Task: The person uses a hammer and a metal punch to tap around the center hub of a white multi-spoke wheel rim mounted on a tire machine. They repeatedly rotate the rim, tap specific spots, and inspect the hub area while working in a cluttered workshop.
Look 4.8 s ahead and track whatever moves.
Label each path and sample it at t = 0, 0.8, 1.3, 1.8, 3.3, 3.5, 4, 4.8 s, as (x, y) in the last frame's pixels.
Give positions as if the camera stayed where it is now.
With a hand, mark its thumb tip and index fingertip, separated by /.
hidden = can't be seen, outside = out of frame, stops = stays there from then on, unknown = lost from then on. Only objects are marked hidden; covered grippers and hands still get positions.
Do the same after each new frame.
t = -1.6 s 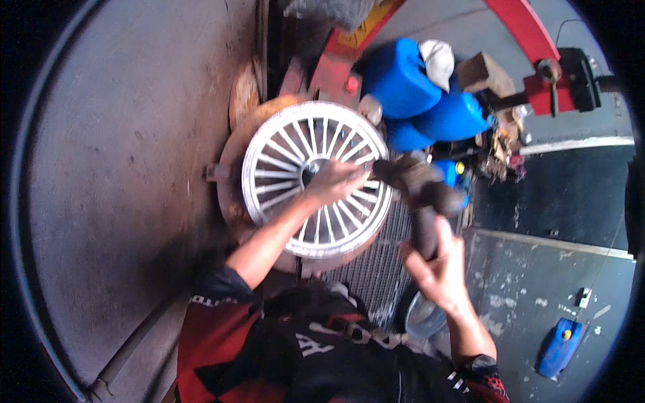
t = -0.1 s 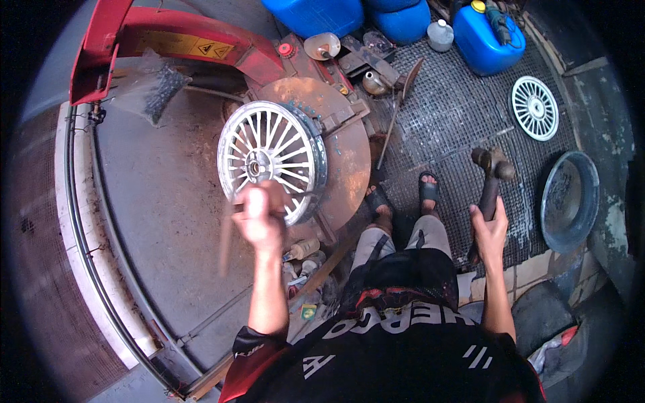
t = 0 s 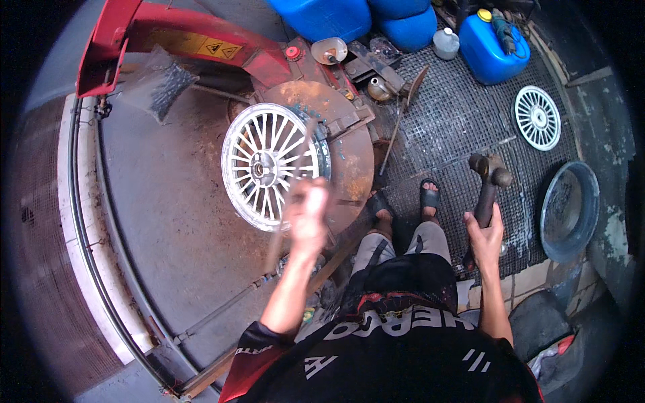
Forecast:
white multi-spoke wheel rim: (272, 166) (272, 166) (272, 166) (272, 166) (272, 166) (272, 166) (284, 177) (285, 168)
ball-peen hammer: (486, 198) (492, 195) (480, 197) (511, 192) hidden hidden hidden hidden
long metal punch: (290, 196) (255, 83) (288, 59) (280, 101) (281, 108) (281, 108) (281, 108) hidden
left hand: (314, 190)/(318, 190) (281, 83)/(280, 74) (287, 64)/(287, 61) (305, 79)/(308, 81) (301, 229)/(279, 228) (308, 224)/(280, 219) (302, 217)/(289, 208) (264, 210)/(264, 210)
right hand: (470, 214)/(480, 206) (476, 207)/(487, 202) (473, 210)/(485, 202) (503, 212)/(515, 204) (328, 93)/(321, 88) (321, 90)/(320, 89) (402, 70)/(405, 59) (351, 174)/(367, 163)

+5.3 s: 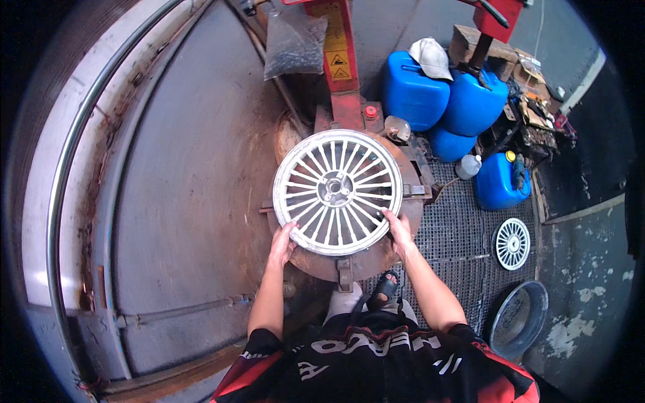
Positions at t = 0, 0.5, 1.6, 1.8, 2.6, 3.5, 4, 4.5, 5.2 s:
white multi-spoke wheel rim: (338, 191) (345, 188) (376, 178) (434, 194) (477, 301) (444, 327) (441, 327) (451, 318) (468, 316)
left hand: (293, 222)/(295, 220) (302, 218)/(304, 215) (314, 226)/(309, 213) (364, 233)/(365, 222) (358, 215)/(355, 209) (345, 194)/(347, 179) (337, 209)/(346, 193) (334, 195)/(334, 180) (388, 229)/(395, 211)
right hand: (385, 210)/(389, 210) (394, 211)/(396, 208) (440, 228)/(442, 220) (490, 254)/(494, 246) (487, 314)/(514, 299) (445, 347)/(472, 343) (440, 346)/(466, 345) (449, 333)/(473, 332) (469, 335)/(494, 323)

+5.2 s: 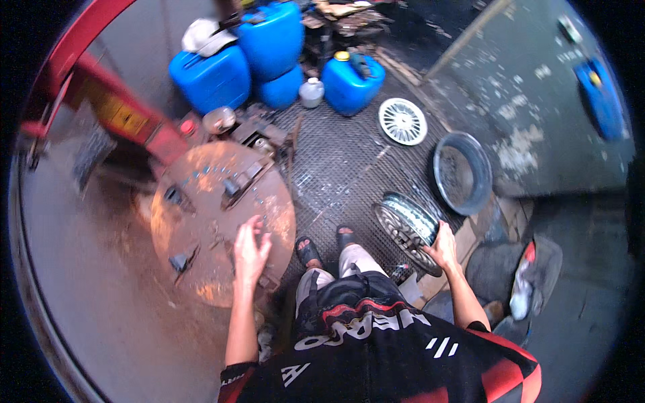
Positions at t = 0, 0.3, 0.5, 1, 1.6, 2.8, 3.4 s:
white multi-spoke wheel rim: (411, 233) (388, 222) (372, 223) (337, 245) (320, 262) (335, 255) hidden
left hand: (265, 236)/(257, 217) (309, 297)/(296, 287) (340, 346)/(328, 345) (387, 367)/(375, 369) (377, 373)/(369, 374) (336, 292)/(328, 291) (477, 39)/(475, 36)
right hand: (426, 248)/(441, 221) (409, 240)/(409, 212) (391, 235)/(382, 214) (353, 248)/(337, 235) (322, 269)/(314, 261) (456, 191)/(461, 188) (519, 121)/(521, 120)

